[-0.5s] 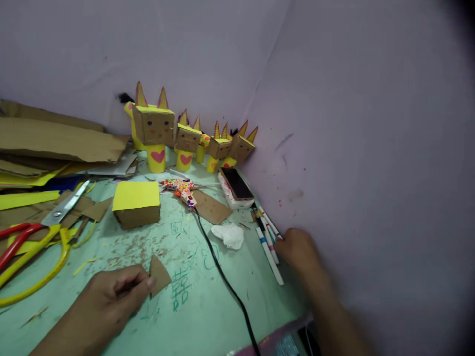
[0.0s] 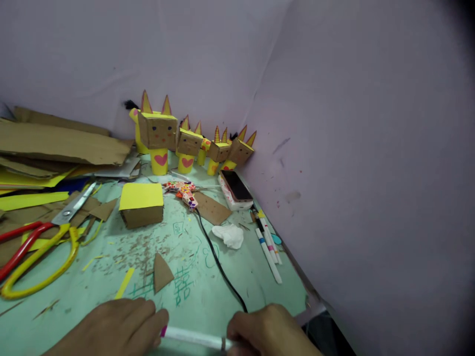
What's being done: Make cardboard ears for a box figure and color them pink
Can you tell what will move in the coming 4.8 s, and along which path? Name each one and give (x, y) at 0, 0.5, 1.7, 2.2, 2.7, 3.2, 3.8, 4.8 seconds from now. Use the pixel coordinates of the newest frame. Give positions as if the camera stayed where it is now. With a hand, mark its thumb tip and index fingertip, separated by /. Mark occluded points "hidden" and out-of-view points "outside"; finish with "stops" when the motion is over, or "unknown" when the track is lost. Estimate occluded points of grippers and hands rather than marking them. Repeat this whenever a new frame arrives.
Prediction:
triangular cardboard ear piece: (162, 273) (162, 273) (162, 273) (156, 273) (195, 229) (194, 238) (206, 231) (176, 274)
white marker with pink tip: (194, 338) (176, 339) (224, 296) (186, 259) (218, 235) (216, 245) (229, 241) (195, 289)
short yellow paper strip: (125, 284) (125, 284) (125, 284) (125, 284) (125, 284) (99, 264) (68, 240) (21, 301)

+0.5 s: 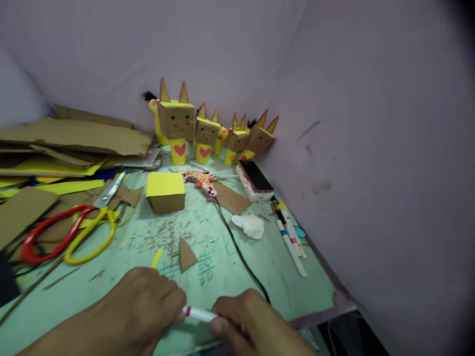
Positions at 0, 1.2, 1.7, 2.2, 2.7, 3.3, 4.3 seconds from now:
triangular cardboard ear piece: (186, 256) (186, 256) (181, 256) (216, 218) (216, 226) (228, 220) (199, 258)
white marker with pink tip: (202, 315) (247, 283) (208, 245) (240, 225) (238, 235) (252, 231) (217, 273)
short yellow paper strip: (157, 259) (157, 259) (157, 259) (157, 259) (134, 242) (107, 222) (78, 268)
right hand: (212, 326)/(213, 346) (243, 274)/(228, 255) (192, 255)/(198, 242) (212, 227)/(229, 223) (212, 231)/(231, 226) (223, 225)/(244, 221) (208, 269)/(205, 272)

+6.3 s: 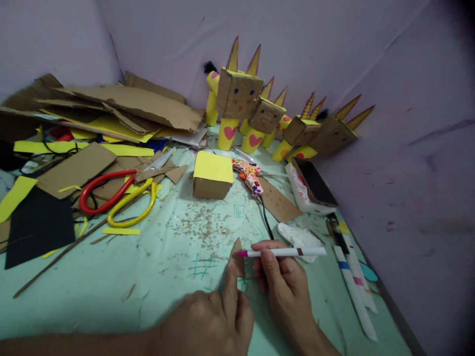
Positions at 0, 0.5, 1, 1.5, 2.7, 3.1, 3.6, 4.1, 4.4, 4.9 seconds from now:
white marker with pink tip: (282, 252) (275, 252) (277, 251) (275, 251) (283, 247) (281, 248) (289, 244) (279, 242) stops
right hand: (263, 250)/(251, 251) (256, 250)/(245, 254) (256, 249)/(246, 254) (255, 248)/(245, 253) (262, 240)/(252, 242) (260, 240)/(251, 242) (273, 239)/(261, 239) (262, 237)/(250, 234) (262, 237)/(252, 240) (264, 238)/(253, 241)

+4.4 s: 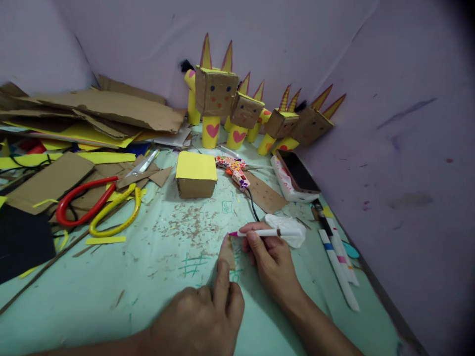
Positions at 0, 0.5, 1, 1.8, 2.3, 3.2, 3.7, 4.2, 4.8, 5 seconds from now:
left hand: (224, 307)/(229, 287) (222, 306)/(229, 286) (224, 308)/(228, 286) (221, 308)/(229, 284) (220, 308)/(228, 286) (216, 315)/(229, 282) (208, 315)/(229, 275) stops
right hand: (248, 230)/(239, 234) (250, 231)/(241, 235) (252, 230)/(242, 234) (252, 230)/(243, 239) (253, 231)/(242, 242) (257, 230)/(245, 235) (255, 232)/(241, 236) (252, 233)/(243, 247) (253, 237)/(246, 253) (254, 236)/(248, 255)

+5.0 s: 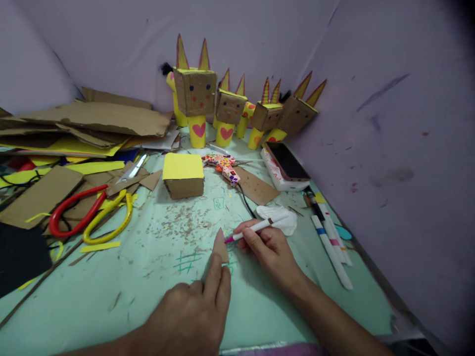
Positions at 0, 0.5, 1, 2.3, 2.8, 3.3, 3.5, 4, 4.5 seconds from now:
white marker with pink tip: (256, 227) (255, 230) (254, 235) (253, 237) (258, 229) (258, 230) (257, 231) (257, 230) (252, 225)
left hand: (208, 308)/(226, 269) (209, 307)/(225, 270) (210, 307)/(224, 271) (211, 307)/(224, 272) (211, 309)/(226, 272) (212, 310)/(227, 273) (213, 310)/(226, 272) (212, 310)/(227, 272) (218, 299)/(227, 271)
right hand: (243, 228)/(239, 247) (244, 232)/(240, 250) (241, 236)/(237, 256) (242, 237)/(238, 255) (243, 230)/(234, 229) (245, 231)/(235, 235) (243, 232)/(235, 240) (243, 230)/(234, 237) (238, 224)/(230, 233)

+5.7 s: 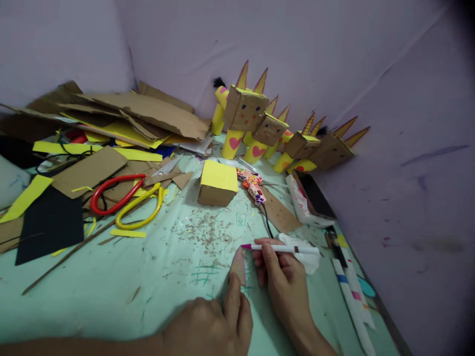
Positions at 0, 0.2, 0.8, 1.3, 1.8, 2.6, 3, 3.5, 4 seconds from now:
white marker with pink tip: (281, 248) (282, 250) (277, 254) (283, 253) (278, 257) (285, 256) (284, 256) (274, 262) (283, 295)
left hand: (231, 316)/(239, 295) (229, 318)/(239, 296) (233, 316)/(240, 293) (231, 316)/(239, 293) (232, 317)/(240, 294) (232, 320)/(239, 293) (231, 319)/(240, 293) (231, 319)/(239, 296) (231, 325)/(241, 291)
right hand: (262, 243)/(253, 246) (265, 243)/(255, 247) (261, 249)/(250, 251) (265, 248)/(254, 250) (260, 253)/(247, 257) (267, 249)/(256, 249) (266, 250)/(255, 252) (257, 258)/(243, 260) (258, 276)/(252, 271)

